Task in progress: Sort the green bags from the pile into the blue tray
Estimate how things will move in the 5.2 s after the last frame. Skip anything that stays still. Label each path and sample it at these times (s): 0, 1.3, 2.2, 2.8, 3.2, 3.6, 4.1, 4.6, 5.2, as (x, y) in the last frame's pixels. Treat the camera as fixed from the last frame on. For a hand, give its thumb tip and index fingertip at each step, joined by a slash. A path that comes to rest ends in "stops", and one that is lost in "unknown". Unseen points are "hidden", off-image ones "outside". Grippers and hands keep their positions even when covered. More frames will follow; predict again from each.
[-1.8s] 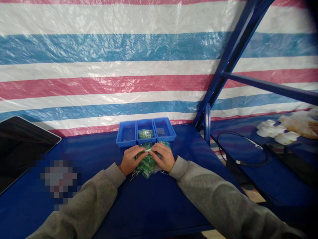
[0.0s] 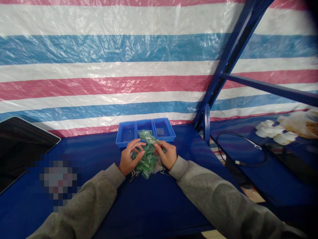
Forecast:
small green bag of white parts: (151, 141) (149, 126) stops
small green bag of white parts: hidden (151, 155) (149, 151) (147, 146) stops
left hand: (143, 153)/(142, 143) (140, 150)/(143, 147) (148, 157)/(147, 154) (142, 151)/(142, 143) (144, 154)/(145, 146) (143, 151)/(144, 152) (142, 150)/(142, 146) (143, 151)/(145, 145) (144, 152)/(146, 143)
right hand: (156, 146)/(155, 149) (150, 169)/(149, 158) (155, 148)/(153, 149) (154, 149)/(152, 140) (155, 150)/(150, 146) (154, 150)/(151, 147) (153, 151)/(150, 143) (154, 150)/(150, 145) (155, 149)/(151, 144)

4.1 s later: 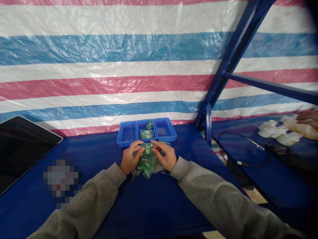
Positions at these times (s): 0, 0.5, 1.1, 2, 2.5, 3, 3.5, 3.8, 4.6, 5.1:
left hand: (143, 150)/(143, 146) (144, 151)/(146, 145) (145, 151)/(147, 143) (142, 150)/(144, 147) (144, 152)/(146, 152) (144, 151)/(148, 147) (142, 150)/(143, 147) (141, 150)/(146, 147) (143, 150)/(143, 141) (143, 151)/(144, 145)
right hand: (154, 150)/(151, 143) (155, 150)/(151, 144) (156, 148)/(152, 144) (156, 151)/(149, 144) (155, 150)/(152, 153) (154, 150)/(151, 151) (157, 148)/(154, 139) (157, 149)/(152, 145) (155, 149)/(153, 148) (156, 149)/(154, 149)

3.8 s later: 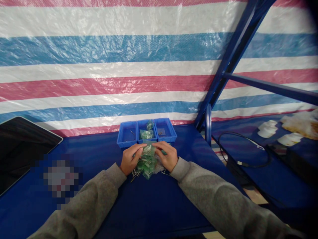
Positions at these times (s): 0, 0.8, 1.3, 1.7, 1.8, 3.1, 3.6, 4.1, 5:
small green bag of white parts: (148, 150) (148, 148) (149, 148) (149, 149) (149, 149) (148, 144) (148, 149) (150, 145) (145, 130)
left hand: (142, 151)/(146, 147) (143, 150)/(143, 142) (143, 151)/(145, 145) (143, 151)/(145, 148) (143, 151)/(146, 149) (142, 150)/(142, 143) (142, 150)/(144, 147) (138, 148)/(139, 144) (138, 149)/(140, 145)
right hand: (157, 149)/(152, 145) (155, 149)/(153, 149) (156, 150)/(154, 149) (155, 151)/(154, 151) (156, 150)/(154, 151) (156, 148)/(155, 142) (158, 149)/(151, 145) (156, 146)/(157, 151) (155, 155)/(149, 150)

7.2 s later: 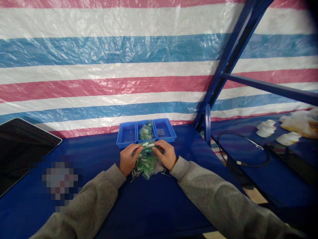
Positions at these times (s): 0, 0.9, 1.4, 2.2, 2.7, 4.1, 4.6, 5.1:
left hand: (142, 149)/(142, 149) (144, 151)/(143, 145) (147, 155)/(147, 143) (144, 152)/(145, 150) (142, 149)/(141, 149) (139, 151)/(144, 148) (142, 150)/(143, 152) (141, 150)/(141, 144)
right hand: (154, 148)/(153, 147) (156, 147)/(155, 141) (158, 146)/(156, 143) (155, 148)/(154, 150) (159, 147)/(154, 141) (156, 149)/(152, 147) stops

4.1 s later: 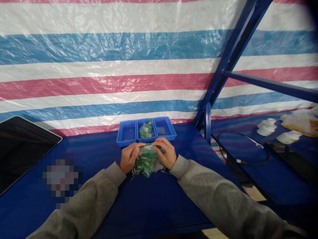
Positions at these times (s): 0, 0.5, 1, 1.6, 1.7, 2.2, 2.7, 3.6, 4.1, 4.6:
small green bag of white parts: (148, 150) (148, 148) (146, 149) (147, 146) (147, 143) (148, 149) (149, 147) (148, 147) stops

